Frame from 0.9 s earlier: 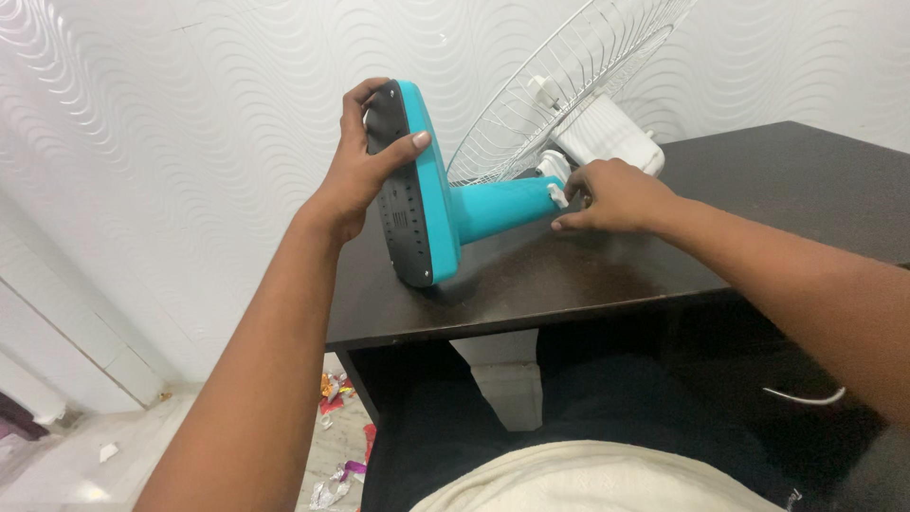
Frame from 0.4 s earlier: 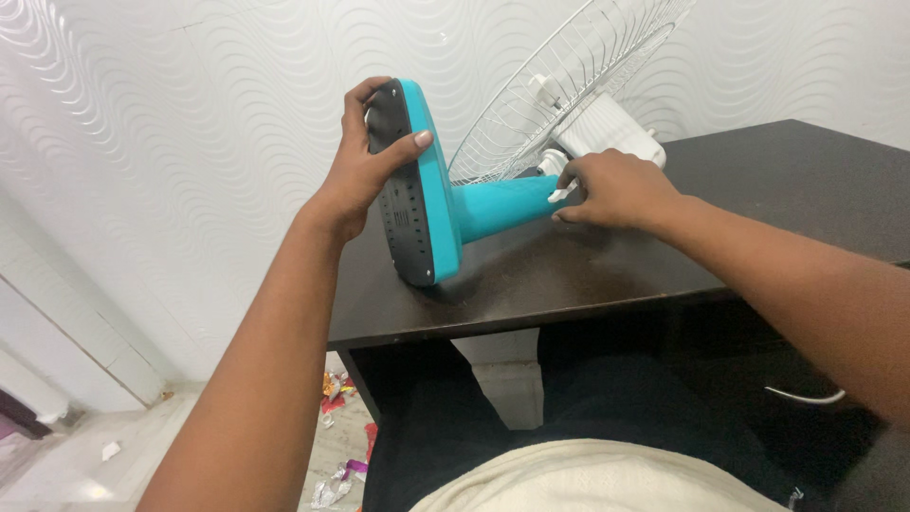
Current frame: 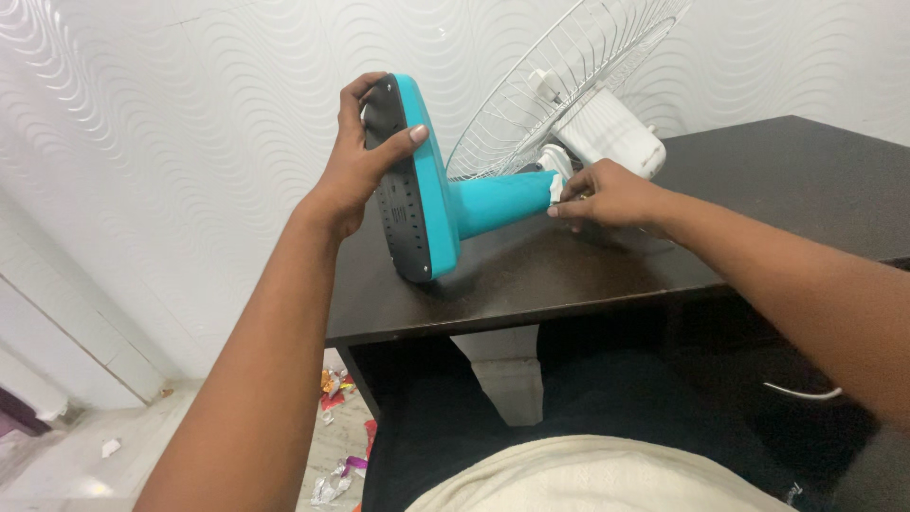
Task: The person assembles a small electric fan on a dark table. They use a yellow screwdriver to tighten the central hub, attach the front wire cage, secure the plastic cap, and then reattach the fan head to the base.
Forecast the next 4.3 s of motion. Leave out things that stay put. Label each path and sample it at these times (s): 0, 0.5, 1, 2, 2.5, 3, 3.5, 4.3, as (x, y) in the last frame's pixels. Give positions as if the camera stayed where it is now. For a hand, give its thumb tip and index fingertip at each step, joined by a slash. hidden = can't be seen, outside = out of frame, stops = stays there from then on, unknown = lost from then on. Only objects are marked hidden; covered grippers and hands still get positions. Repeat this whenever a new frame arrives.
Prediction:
teal and white table fan: (519, 188) (520, 192) (519, 194) (516, 181) (539, 153) (561, 140) (569, 140) (592, 143)
yellow screwdriver: hidden hidden (599, 227) hidden hidden (813, 27) (786, 17) hidden
left hand: (423, 140)/(375, 76) (429, 145)/(380, 78) (448, 162)/(391, 77) (344, 127)/(404, 145) (344, 152)/(402, 155) (385, 158)/(445, 165) (404, 154)/(463, 159) (545, 89)/(506, 28)
right hand: (555, 216)/(562, 213) (560, 228)/(577, 196) (546, 189)/(541, 206) (608, 67)/(623, 18) (725, 44)/(775, 13) (751, 69)/(789, 23) (709, 66)/outside (617, 147)/(642, 71)

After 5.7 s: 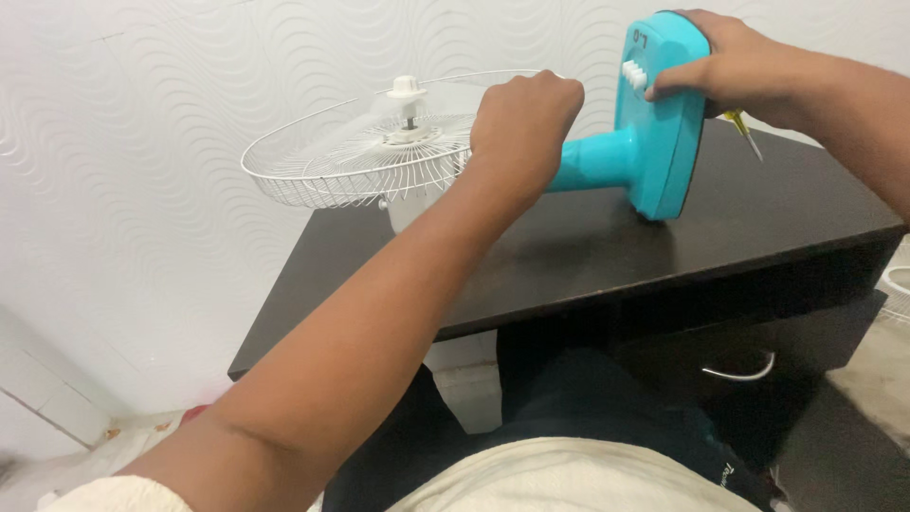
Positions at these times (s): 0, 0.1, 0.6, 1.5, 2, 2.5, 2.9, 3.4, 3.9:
teal and white table fan: (555, 159) (557, 163) (519, 163) (502, 169) (493, 165) (496, 166) (492, 166) (491, 163) (484, 162)
yellow screwdriver: (741, 128) (736, 127) (761, 155) (737, 228) (728, 218) (720, 209) (714, 202) (694, 182) (688, 176)
left hand: (533, 122)/(548, 118) (536, 122)/(552, 117) (447, 176)/(395, 135) (299, 163)/(241, 162) (284, 164)/(234, 159) (285, 156)/(232, 156) (289, 152)/(232, 154) (286, 152)/(231, 158) (277, 154)/(222, 158)
right hand: (653, 101)/(673, 22) (650, 98)/(665, 28) (651, 142)/(680, 68) (628, 188)/(646, 168) (619, 185)/(648, 177) (630, 209)/(649, 167) (691, 173)/(692, 160) (693, 185)/(699, 165) (687, 149)/(690, 136)

